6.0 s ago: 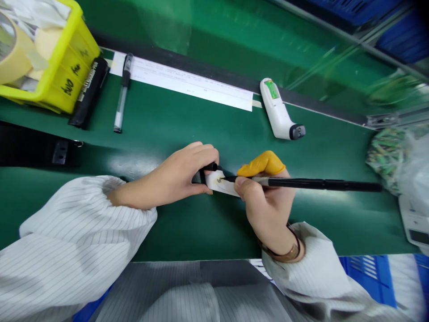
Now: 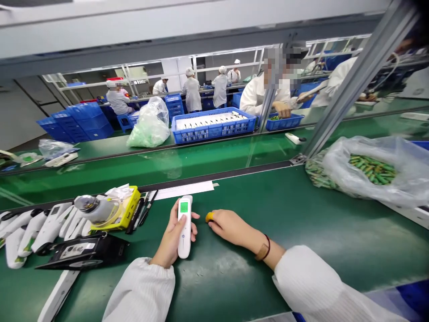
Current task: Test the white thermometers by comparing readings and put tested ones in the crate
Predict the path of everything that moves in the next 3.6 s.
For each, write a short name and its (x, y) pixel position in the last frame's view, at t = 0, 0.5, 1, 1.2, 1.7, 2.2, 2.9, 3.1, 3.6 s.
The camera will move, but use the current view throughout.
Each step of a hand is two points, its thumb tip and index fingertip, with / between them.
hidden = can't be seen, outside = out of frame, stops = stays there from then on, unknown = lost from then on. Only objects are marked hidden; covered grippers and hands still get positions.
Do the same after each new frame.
white thermometer with green display: (184, 226) (193, 226) stops
left hand: (188, 214)/(185, 201) (199, 226)/(183, 199) (198, 230)/(182, 201) (198, 228)/(181, 201) stops
right hand: (210, 224)/(210, 227) (196, 253)/(207, 262) (196, 250)/(205, 263) (196, 249)/(205, 262) (196, 247)/(202, 260) (196, 247)/(202, 259) (195, 244)/(196, 251) stops

